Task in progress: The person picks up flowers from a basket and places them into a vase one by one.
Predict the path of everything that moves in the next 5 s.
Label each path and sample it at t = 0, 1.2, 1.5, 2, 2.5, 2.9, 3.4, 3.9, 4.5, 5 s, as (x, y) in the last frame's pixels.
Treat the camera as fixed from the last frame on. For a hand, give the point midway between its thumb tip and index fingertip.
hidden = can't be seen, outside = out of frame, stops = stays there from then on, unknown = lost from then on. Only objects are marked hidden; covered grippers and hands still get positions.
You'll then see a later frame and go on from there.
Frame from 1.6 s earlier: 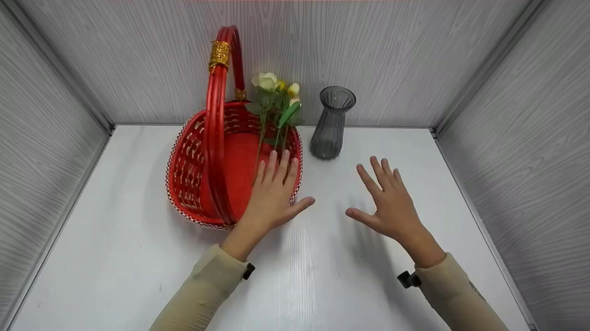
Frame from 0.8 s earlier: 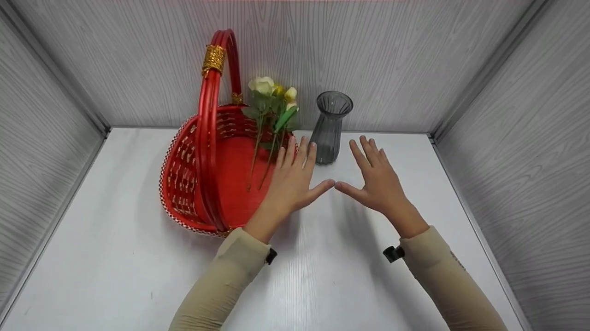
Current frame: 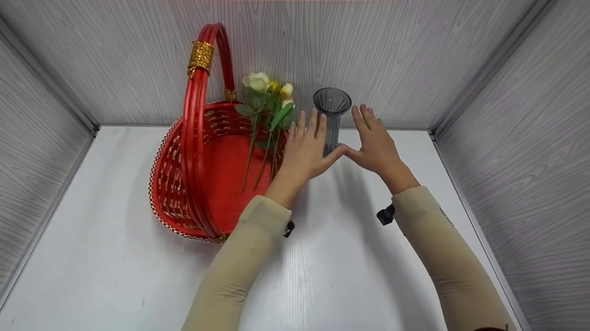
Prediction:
gray ribbed glass vase: (330, 126) (328, 124) (327, 123) (328, 124) (328, 130) (329, 138) (329, 146) (332, 154) (333, 163) (334, 169)
left hand: (330, 127) (326, 104) (326, 106) unknown
right hand: (341, 123) (335, 101) (335, 102) (334, 105) (336, 110) (337, 117) (339, 123) (343, 131) (345, 141) (346, 147)

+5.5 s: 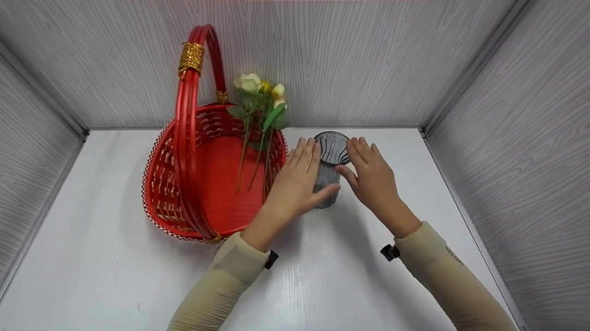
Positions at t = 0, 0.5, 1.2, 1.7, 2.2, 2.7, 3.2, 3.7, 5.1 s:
left hand: (324, 160) (318, 171) (286, 176) (215, 172) (155, 166) (152, 163) (158, 168) (164, 176) unknown

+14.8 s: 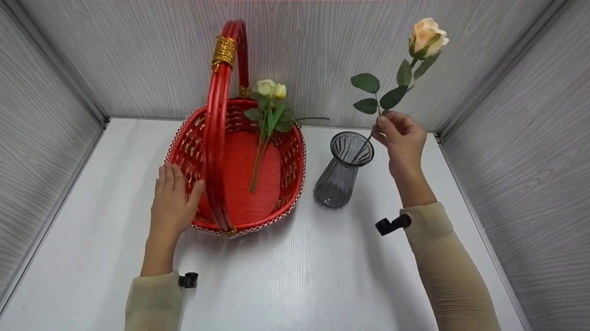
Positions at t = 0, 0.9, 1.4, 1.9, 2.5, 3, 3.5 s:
peach rose: (427, 40) (378, 56) (376, 62) (372, 69) (356, 98) (360, 94) (360, 94)
right hand: (376, 114) (355, 126) (356, 131) (354, 136) (354, 134) (330, 118) (307, 98)

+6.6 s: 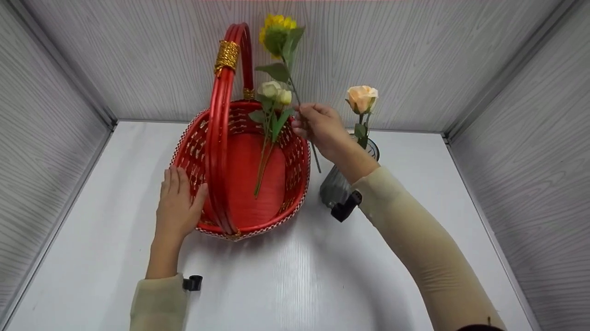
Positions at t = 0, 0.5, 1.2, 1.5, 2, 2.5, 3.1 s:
yellow sunflower: hidden (284, 68) (307, 65) (311, 56) (339, 41) (396, 40) (460, 31)

